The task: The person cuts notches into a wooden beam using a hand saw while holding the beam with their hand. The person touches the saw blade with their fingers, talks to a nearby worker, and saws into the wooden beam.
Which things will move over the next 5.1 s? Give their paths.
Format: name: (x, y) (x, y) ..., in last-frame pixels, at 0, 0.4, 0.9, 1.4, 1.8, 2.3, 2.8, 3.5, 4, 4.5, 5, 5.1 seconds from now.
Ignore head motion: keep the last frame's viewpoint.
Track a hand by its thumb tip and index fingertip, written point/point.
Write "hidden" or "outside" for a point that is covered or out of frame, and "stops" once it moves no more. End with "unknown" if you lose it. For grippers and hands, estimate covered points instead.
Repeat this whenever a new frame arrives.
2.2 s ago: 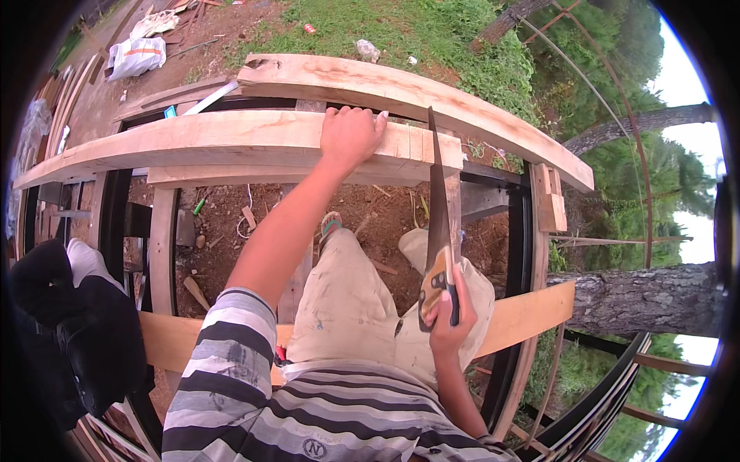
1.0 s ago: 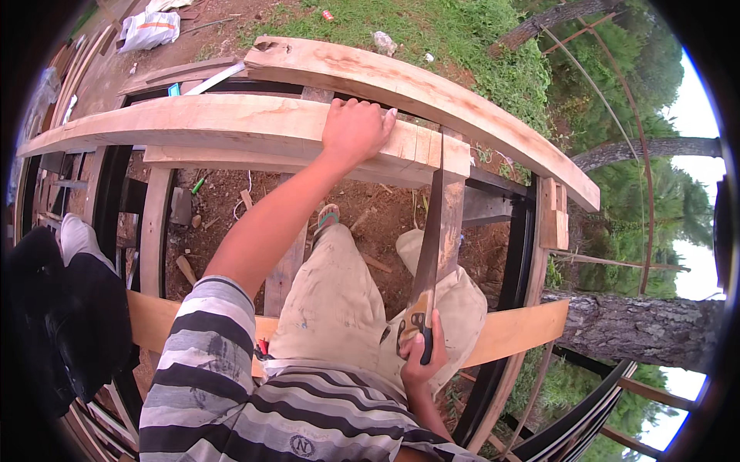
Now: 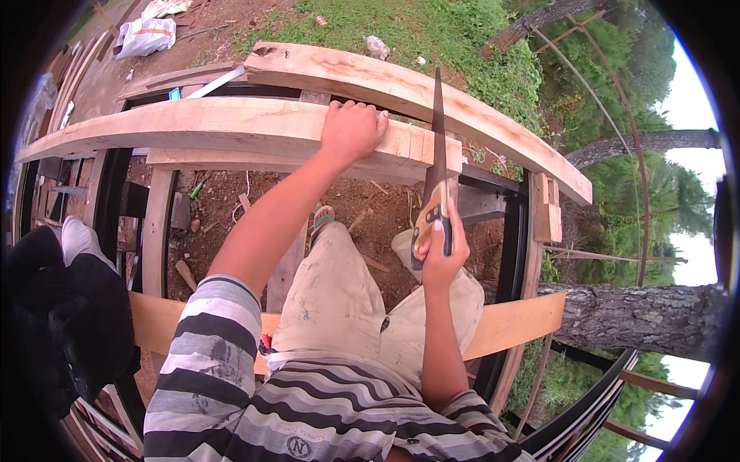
hand saw with wooden and black handle: (437, 179) (455, 150) (445, 182) (447, 153) (436, 154) (412, 160) (437, 153) (447, 153) (438, 153) (436, 222) (443, 165) (443, 165)
left hand: (385, 113)/(366, 121) (400, 113)/(380, 119) (396, 112)/(376, 119) (390, 112)/(373, 119) (385, 110)/(369, 114) (366, 115)/(352, 117) (379, 106)/(363, 107) (395, 112)/(376, 113) (386, 110)/(364, 112) (386, 112)/(365, 115) (435, 166)/(447, 142) (435, 170)/(447, 144)
right hand: (439, 221)/(448, 199) (458, 180)/(466, 160) (445, 242)/(453, 218) (429, 218)/(445, 196) (420, 217)/(436, 196) (400, 222)/(418, 201) (426, 210)/(446, 189) (440, 203)/(455, 182) (430, 208)/(445, 187) (422, 283)/(440, 260) (427, 226)/(455, 201) (446, 263)/(472, 244)

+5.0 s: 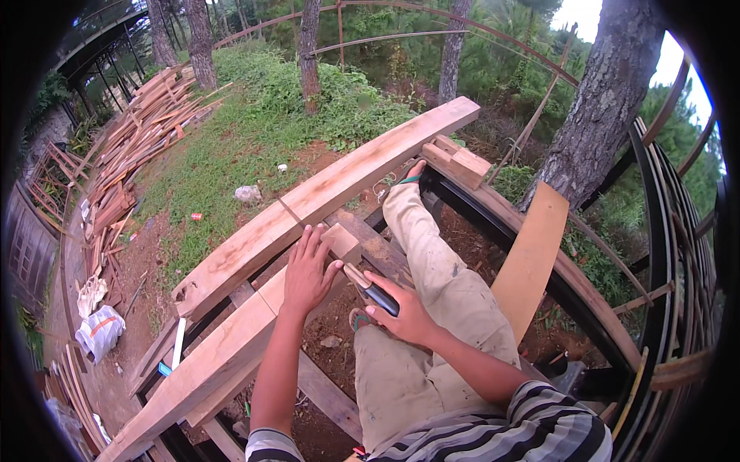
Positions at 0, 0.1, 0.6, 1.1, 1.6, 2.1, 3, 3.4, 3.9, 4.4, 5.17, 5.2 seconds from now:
right hand: (372, 310)/(370, 273) (414, 311)/(415, 279) (453, 256)/(458, 255) (364, 171)/(372, 172) (364, 169)/(372, 170) (364, 169)/(371, 169) (362, 173)/(368, 172) (359, 173)/(366, 172) stops

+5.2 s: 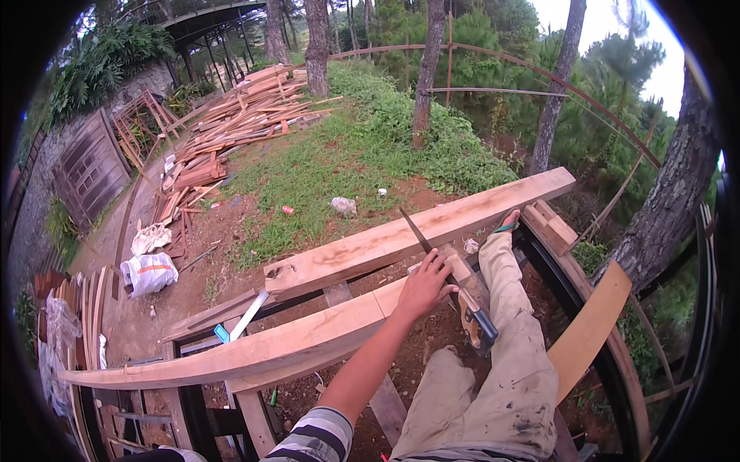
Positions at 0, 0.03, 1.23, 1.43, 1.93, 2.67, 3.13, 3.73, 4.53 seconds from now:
left hand: (457, 288)/(448, 271) (457, 288)/(448, 271) (456, 288)/(446, 270) (457, 287)/(446, 268) (455, 288)/(447, 266) (453, 284)/(446, 266) (445, 286)/(439, 269) (444, 287)/(441, 262) (400, 288)/(377, 286)
right hand: (477, 215)/(481, 215) (477, 215)/(481, 215) (478, 219)/(482, 217) (479, 219)/(483, 217) (480, 221)/(483, 219) (499, 269)/(502, 265) (554, 399)/(556, 397) (465, 324)/(472, 302) (460, 311)/(455, 295)

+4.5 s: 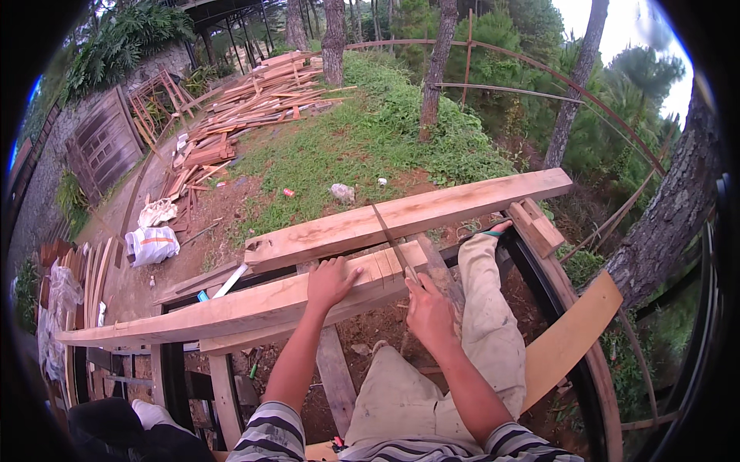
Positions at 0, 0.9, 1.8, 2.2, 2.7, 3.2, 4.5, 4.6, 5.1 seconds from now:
hand saw with wooden and black handle: (402, 260) (402, 260) (405, 283) (399, 251) (412, 285) (423, 324) (408, 274) (399, 252) (407, 271)
left hand: (361, 269)/(341, 265) (373, 291)/(348, 256) stops
right hand: (410, 297)/(408, 281) (411, 296)/(415, 277) (423, 331)/(424, 311) (412, 291)/(413, 273) (434, 337)/(434, 316) (446, 387)/(454, 363) (431, 321)/(434, 301) (409, 285)/(415, 266) (427, 315)/(430, 293)

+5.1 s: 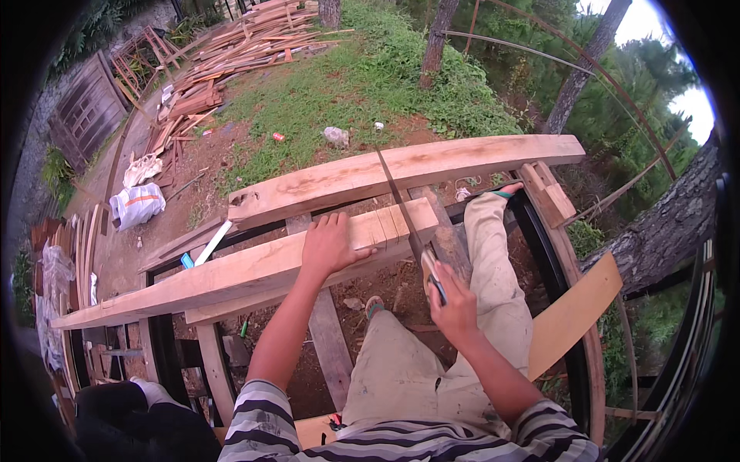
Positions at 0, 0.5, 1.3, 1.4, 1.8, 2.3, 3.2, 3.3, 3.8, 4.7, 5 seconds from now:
hand saw with wooden and black handle: (415, 237) (425, 286) (405, 205) (412, 248) (406, 212) (407, 212) (435, 307) (429, 290) (432, 299) (408, 221) (426, 285)
right hand: (432, 285)/(438, 262) (448, 343)/(455, 319) (419, 240)/(423, 219) (431, 300)/(436, 277) (417, 245)/(420, 224) (419, 254)/(423, 232) (456, 357)/(461, 335) (453, 347)/(458, 325) (452, 349)/(457, 329) (426, 262)/(429, 239) (449, 344)/(453, 322)

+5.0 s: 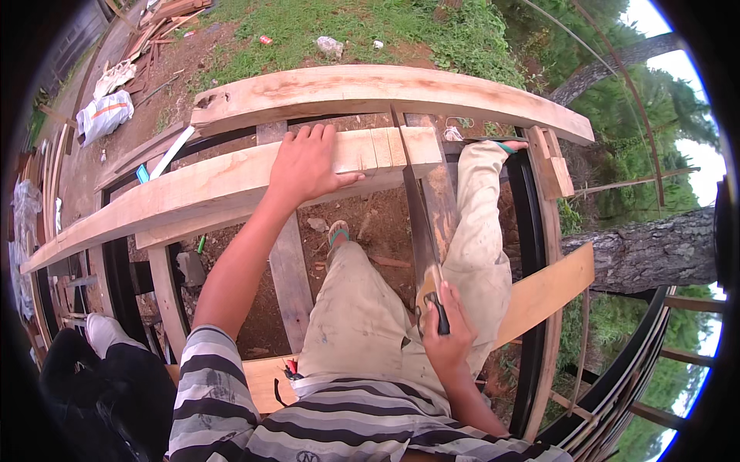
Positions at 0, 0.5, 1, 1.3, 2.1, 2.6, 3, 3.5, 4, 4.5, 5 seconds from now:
hand saw with wooden and black handle: (421, 231) (429, 256) (423, 243) (417, 131) (422, 223) (420, 177) (418, 140) (416, 153) (423, 222) (425, 247) (426, 257)
right hand: (432, 303)/(444, 281) (443, 328)/(453, 306) (440, 327)/(451, 304) (433, 178)/(440, 158) (433, 318)/(444, 299) (432, 269)/(442, 246) (422, 188)/(432, 164) (423, 183)/(434, 159) (433, 256)/(444, 234) (435, 304)/(445, 285) (439, 327)/(451, 308)

